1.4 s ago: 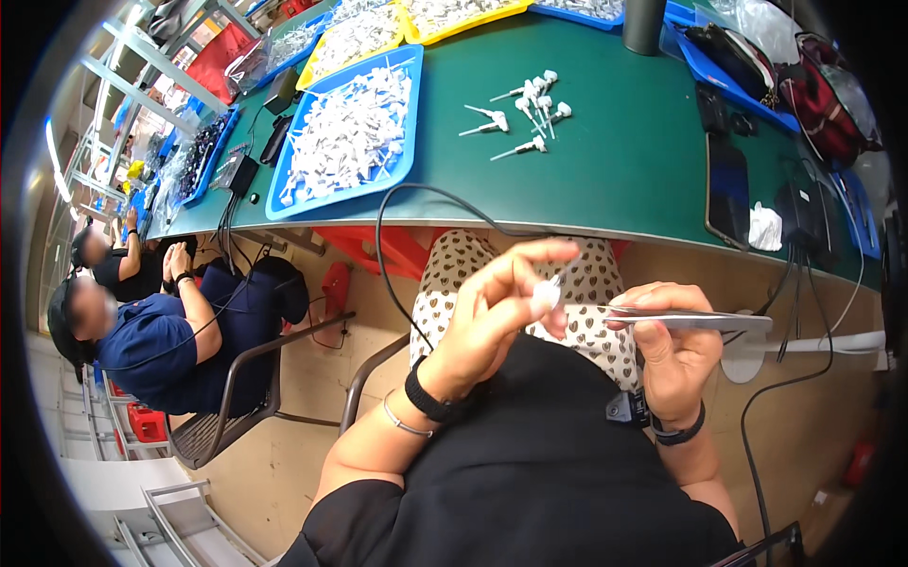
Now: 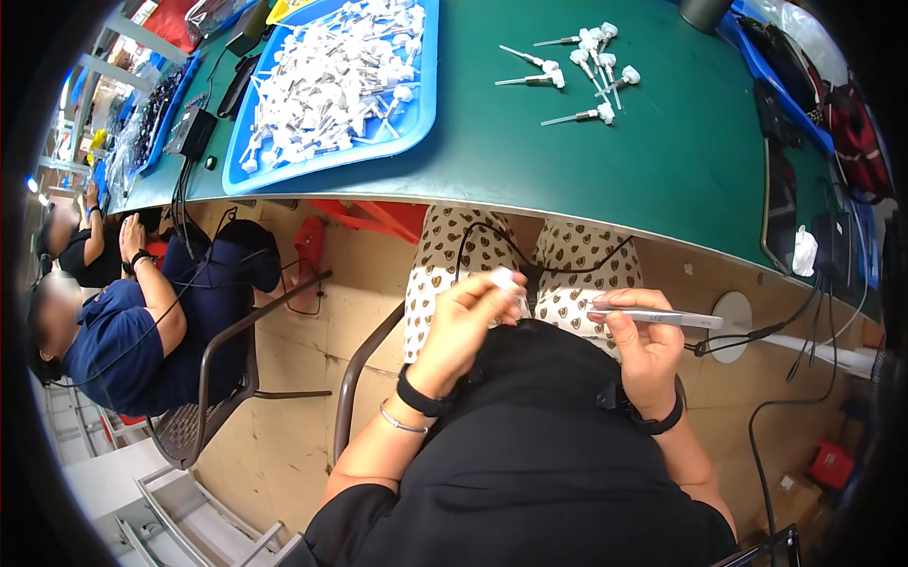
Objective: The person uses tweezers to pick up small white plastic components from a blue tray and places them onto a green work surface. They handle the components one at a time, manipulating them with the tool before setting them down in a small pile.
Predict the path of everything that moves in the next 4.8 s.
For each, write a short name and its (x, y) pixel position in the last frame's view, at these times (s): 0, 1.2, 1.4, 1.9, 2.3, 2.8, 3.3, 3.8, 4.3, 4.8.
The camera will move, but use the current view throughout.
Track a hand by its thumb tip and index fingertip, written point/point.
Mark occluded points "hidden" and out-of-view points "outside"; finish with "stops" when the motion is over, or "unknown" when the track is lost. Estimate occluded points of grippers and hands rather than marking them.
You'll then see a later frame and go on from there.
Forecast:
metal tweezers: (655, 316) (676, 299) (660, 305) (642, 323) stops
white plastic pump component: (504, 281) (495, 286) (543, 294) (568, 308) (566, 313) (568, 317) stops
left hand: (510, 293)/(520, 282) (498, 297)/(508, 285) (545, 304)/(555, 293) (566, 322)/(574, 310) (564, 324)/(574, 309) (561, 325)/(569, 314) (564, 328)/(571, 317) stops
right hand: (606, 314)/(610, 299) (635, 298)/(635, 283) (616, 306)/(619, 288) (589, 318)/(594, 300) (585, 321)/(589, 306) (584, 313)/(589, 306) (587, 313)/(590, 307) stops

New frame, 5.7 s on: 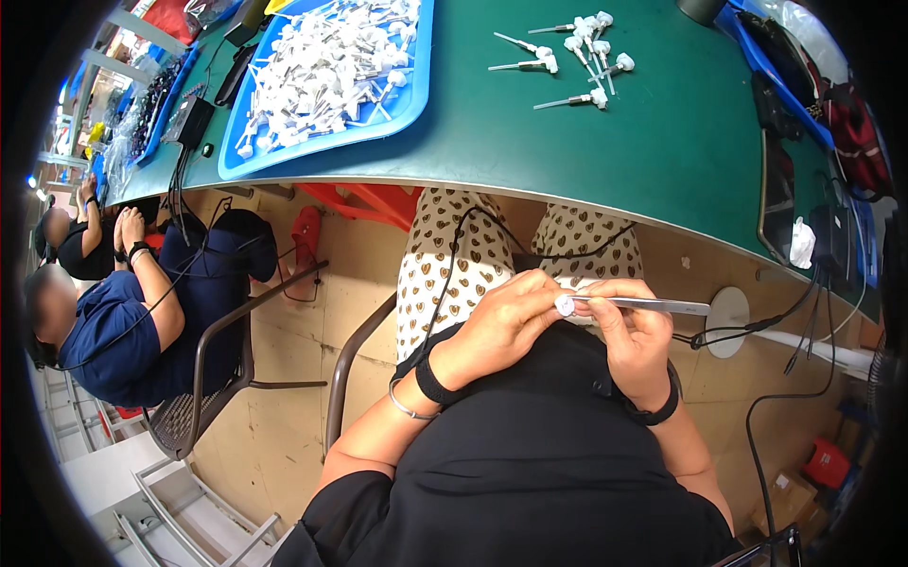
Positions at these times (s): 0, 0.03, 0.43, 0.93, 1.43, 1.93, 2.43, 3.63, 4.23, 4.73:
metal tweezers: (641, 303) (642, 303) (644, 303) (639, 316) (654, 309) (639, 319) (636, 313) (621, 317) (659, 305) (677, 311)
white plastic pump component: (565, 305) (565, 305) (565, 306) (563, 299) (542, 257) (557, 288) (556, 291) (553, 297) (410, 91) hidden
left hand: (561, 314)/(576, 296) (561, 314)/(575, 296) (559, 314)/(576, 297) (560, 310)/(578, 292) (546, 276)/(562, 255) (553, 296)/(568, 277) (551, 299)/(568, 278) (550, 305)/(564, 287) (422, 112)/(425, 86) (578, 104)/(564, 88)
right hand: (591, 301)/(590, 291) (592, 301)/(591, 291) (593, 300)/(591, 293) (589, 306)/(590, 292) (600, 303)/(606, 279) (578, 306)/(583, 286) (573, 301)/(577, 287) (565, 307)/(569, 294) (599, 299)/(605, 280) (619, 305)/(628, 282)

